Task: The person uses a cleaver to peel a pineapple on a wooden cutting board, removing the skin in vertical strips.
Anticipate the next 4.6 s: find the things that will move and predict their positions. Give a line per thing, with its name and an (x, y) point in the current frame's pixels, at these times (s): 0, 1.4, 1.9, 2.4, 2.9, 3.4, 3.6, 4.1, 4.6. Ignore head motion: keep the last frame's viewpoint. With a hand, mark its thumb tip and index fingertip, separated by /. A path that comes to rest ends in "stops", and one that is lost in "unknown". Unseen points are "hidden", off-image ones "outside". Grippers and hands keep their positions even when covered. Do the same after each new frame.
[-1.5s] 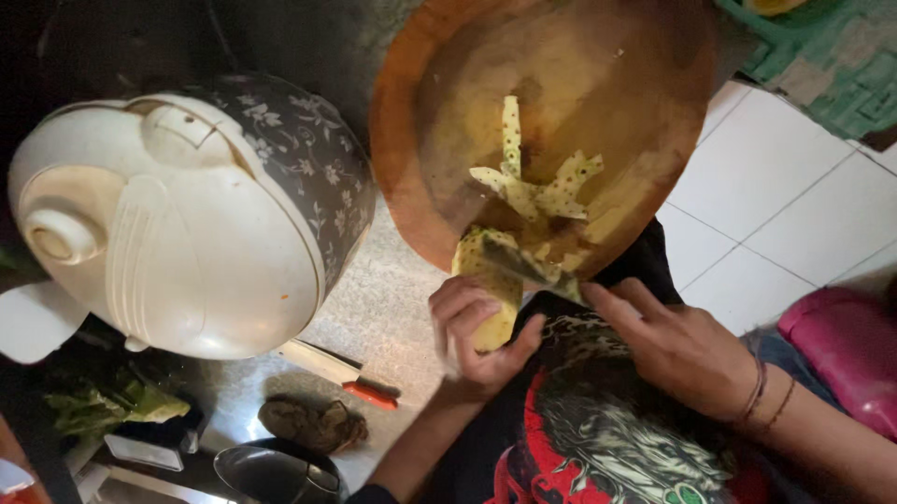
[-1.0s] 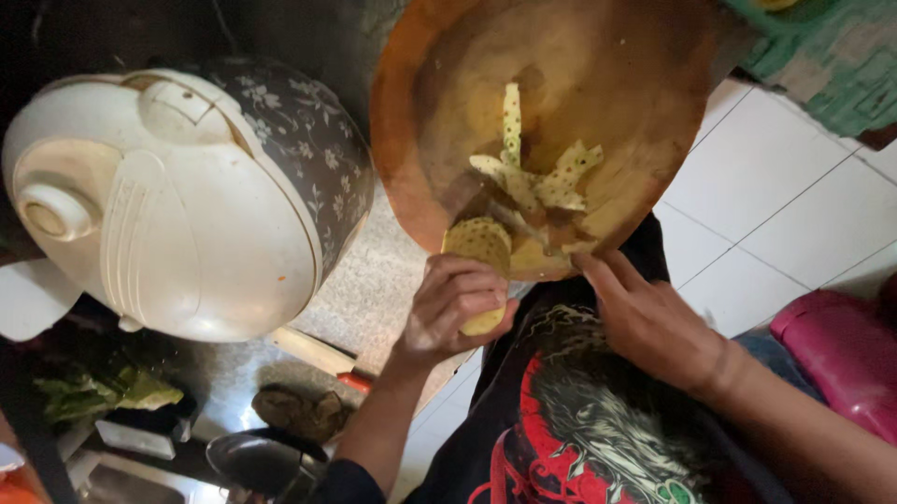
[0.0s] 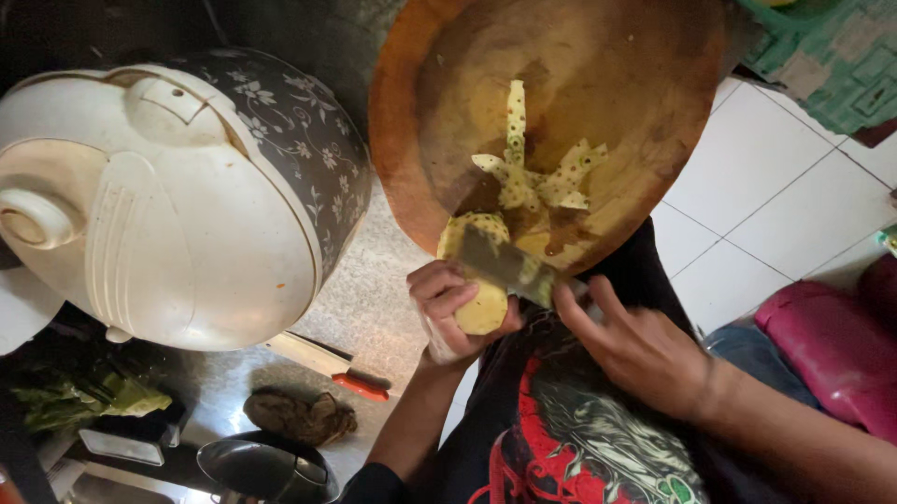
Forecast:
peeled yellow pineapple: (476, 280) (467, 268) (469, 250) (467, 253) (464, 274) (460, 249) (460, 249) (460, 249) (421, 244)
large cleaver with orange handle: (516, 270) (533, 238) (514, 311) (518, 205) (501, 248) (612, 265) (671, 280) (789, 302) (700, 269)
left hand: (522, 305)/(474, 294) (508, 287)/(473, 287) (513, 296)/(454, 279) (499, 299)/(463, 280) (498, 291)/(455, 282) (643, 357)/(602, 258) (663, 312)/(599, 200) (624, 250)/(558, 214) (453, 245)/(394, 240)
right hand: (600, 338)/(558, 283) (579, 299)/(565, 258) (615, 380)/(551, 319) (592, 291)/(567, 235) (580, 316)/(538, 263) (655, 335)/(638, 304) (717, 343)/(699, 320) (859, 351)/(845, 333) (751, 319)/(737, 269)

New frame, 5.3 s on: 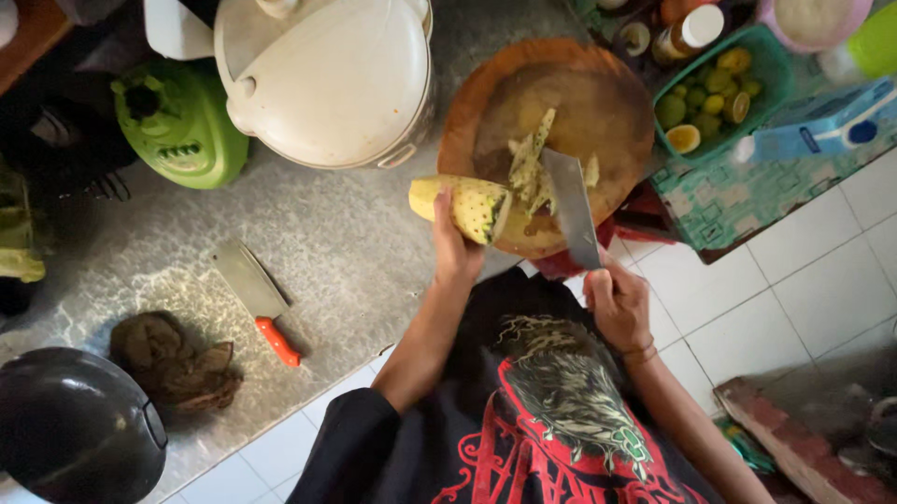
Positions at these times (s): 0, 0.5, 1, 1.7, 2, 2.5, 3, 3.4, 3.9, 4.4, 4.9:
peeled yellow pineapple: (461, 206) (507, 222) (642, 317) (591, 314) (600, 277) (515, 269) (505, 265) (513, 239) (514, 267) (521, 228) (522, 273)
large cleaver with orange handle: (575, 217) (714, 182) (887, 190) (688, 337) (618, 372) (596, 295) (579, 236) (519, 290) (591, 234) (538, 270) (582, 232)
left hand: (443, 192)/(456, 180) (474, 217)/(514, 182) (609, 391)/(585, 271) (656, 377)/(606, 266) (606, 300)/(562, 240) (584, 302)/(525, 244) (543, 288)/(482, 235) (519, 267)/(488, 222) (548, 290)/(493, 226) (541, 277)/(496, 218) (548, 288)/(508, 208)
right hand: (594, 267)/(587, 240) (641, 290)/(664, 258) (740, 330)/(783, 234) (746, 401)/(747, 337) (663, 426)/(674, 355) (619, 340)/(621, 290) (609, 279)/(603, 252) (554, 329)/(554, 282) (614, 274)/(614, 243) (579, 304)/(574, 258) (616, 278)/(612, 248)

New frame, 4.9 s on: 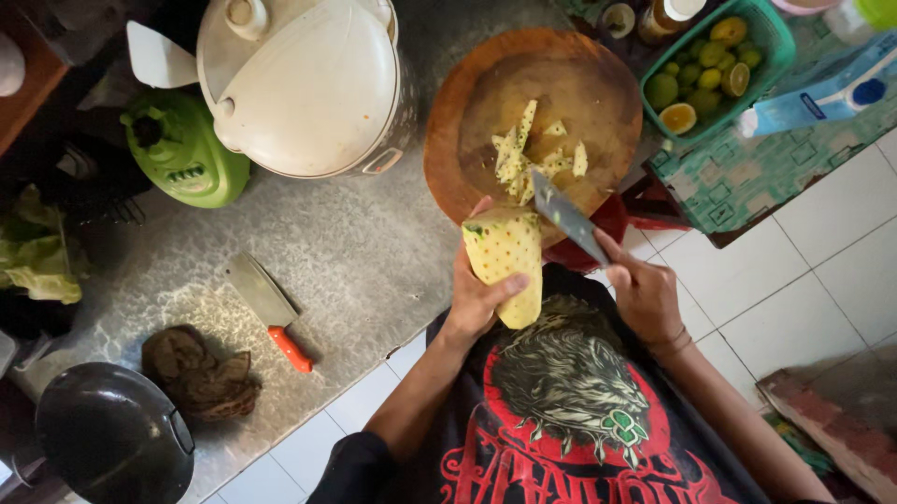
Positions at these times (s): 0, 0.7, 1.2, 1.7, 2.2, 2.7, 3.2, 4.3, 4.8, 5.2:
peeled yellow pineapple: (506, 265) (490, 269) (501, 273) (500, 292) (476, 270) (501, 304) (501, 273) (509, 317) (494, 273) (497, 230)
large cleaver with orange handle: (569, 220) (562, 228) (564, 245) (541, 264) (558, 226) (520, 268) (557, 223) (542, 270) (551, 238) (520, 272)
left hand: (528, 278)/(487, 201) (507, 287)/(472, 216) (504, 290)/(481, 208) (486, 264)/(489, 223) (468, 273)/(471, 226) (474, 263)/(481, 218) (494, 283)/(492, 221) (518, 302)/(494, 215) (524, 301)/(468, 225) (526, 289)/(471, 236)
right hand: (605, 264)/(602, 234) (593, 272)/(591, 237) (600, 288)/(613, 262) (571, 301)/(572, 249) (590, 268)/(587, 237) (552, 312)/(552, 258) (589, 258)/(586, 232) (564, 311)/(604, 288) (579, 280)/(595, 284) (559, 306)/(579, 290)

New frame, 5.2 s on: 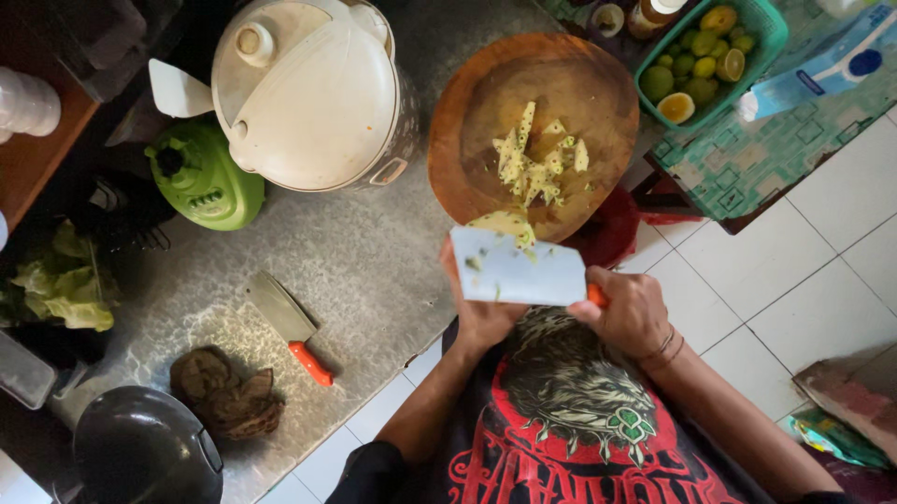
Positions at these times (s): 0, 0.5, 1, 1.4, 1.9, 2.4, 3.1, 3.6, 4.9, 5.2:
peeled yellow pineapple: (500, 231) (487, 254) (485, 279) (500, 271) (491, 274) (506, 285) (512, 272) (488, 269) (498, 240) (495, 282)
large cleaver with orange handle: (527, 272) (531, 270) (556, 236) (553, 275) (553, 267) (568, 220) (544, 273) (569, 226) (522, 285) (550, 260)
left hand: (534, 287)/(476, 238) (517, 290)/(456, 222) (508, 302)/(458, 222) (503, 285)/(491, 204) (527, 299)/(475, 224) (502, 298)/(494, 222) (529, 297)/(480, 220) (497, 283)/(462, 222) (483, 267)/(500, 230) (500, 288)/(486, 232)
right hand: (568, 302)/(587, 286) (577, 301)/(597, 293) (591, 270)/(600, 275) (592, 305)/(617, 298) (581, 308)/(603, 284) (607, 264)/(610, 272) (567, 311)/(611, 292) (597, 262)/(616, 270) (572, 315)/(597, 292) (576, 302)/(599, 281)

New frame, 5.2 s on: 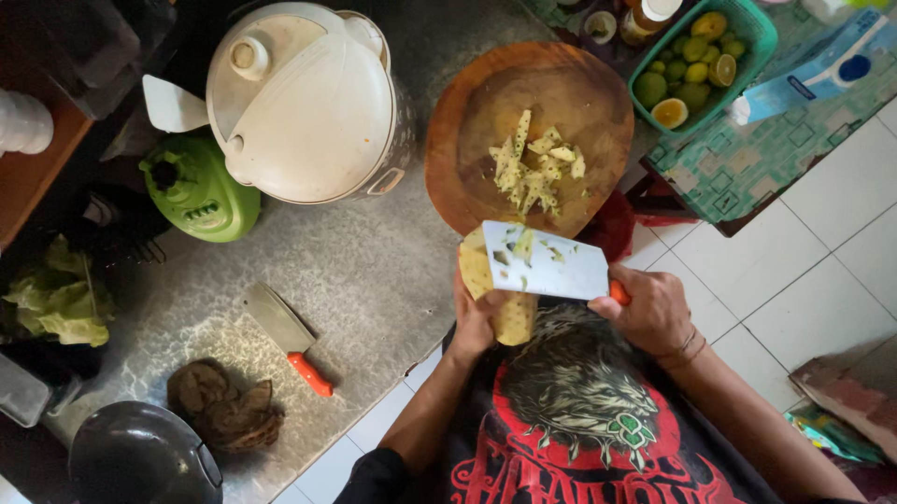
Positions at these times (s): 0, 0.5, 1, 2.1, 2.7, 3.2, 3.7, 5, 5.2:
peeled yellow pineapple: (498, 287) (504, 282) (524, 292) (493, 282) (513, 278) (510, 280) (501, 247) (503, 249) (503, 284)
large cleaver with orange handle: (552, 265) (572, 215) (588, 235) (582, 231) (541, 291) (538, 282) (521, 295) (515, 295) (542, 279)
left hand: (502, 294)/(487, 237) (469, 281)/(482, 218) (514, 308)/(513, 234) (489, 292)/(483, 223) (506, 281)/(495, 228) (535, 310)/(484, 237) (505, 283)/(466, 238) (493, 306)/(482, 217) (469, 264)/(480, 219)
right hand: (579, 307)/(601, 284) (614, 255)/(622, 291) (622, 282)/(633, 303) (616, 273)/(623, 280) (570, 333)/(624, 310) (573, 316)/(618, 299) (568, 326)/(609, 305) (562, 328)/(617, 301) (570, 317)/(624, 293)

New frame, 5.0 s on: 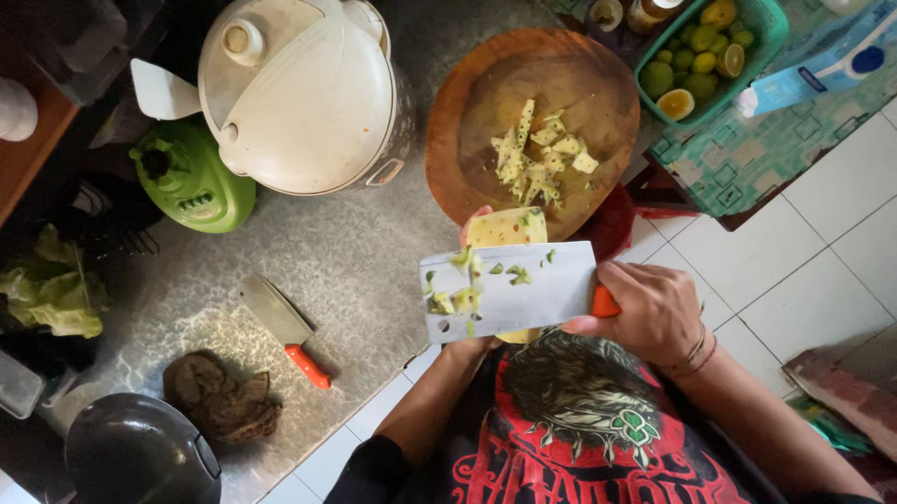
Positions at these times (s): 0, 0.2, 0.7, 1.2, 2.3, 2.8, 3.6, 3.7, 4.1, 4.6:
peeled yellow pineapple: (507, 245) (506, 280) (508, 309) (486, 233) (502, 283) (494, 299) (463, 246) (453, 224) (480, 190) (473, 191)
large cleaver with orange handle: (519, 291) (546, 275) (524, 263) (524, 280) (560, 250) (558, 241) (582, 218) (587, 211) (578, 189) (584, 186)
left hand: (497, 303)/(486, 212) (472, 260)/(482, 214) (489, 292)/(472, 228) (505, 277)/(485, 229) (487, 295)/(521, 247) (476, 305)/(518, 266) (482, 252)/(452, 211) (479, 239)/(437, 191) (482, 209)/(468, 182) (581, 227)/(579, 166)
right hand: (567, 325)/(622, 297) (574, 314)/(629, 289) (570, 296)/(601, 286) (569, 312)/(594, 291) (605, 292)/(621, 295) (590, 284)/(612, 276) (612, 264)/(636, 273) (615, 260)/(636, 273) (601, 251)/(618, 254) (607, 251)/(622, 237)

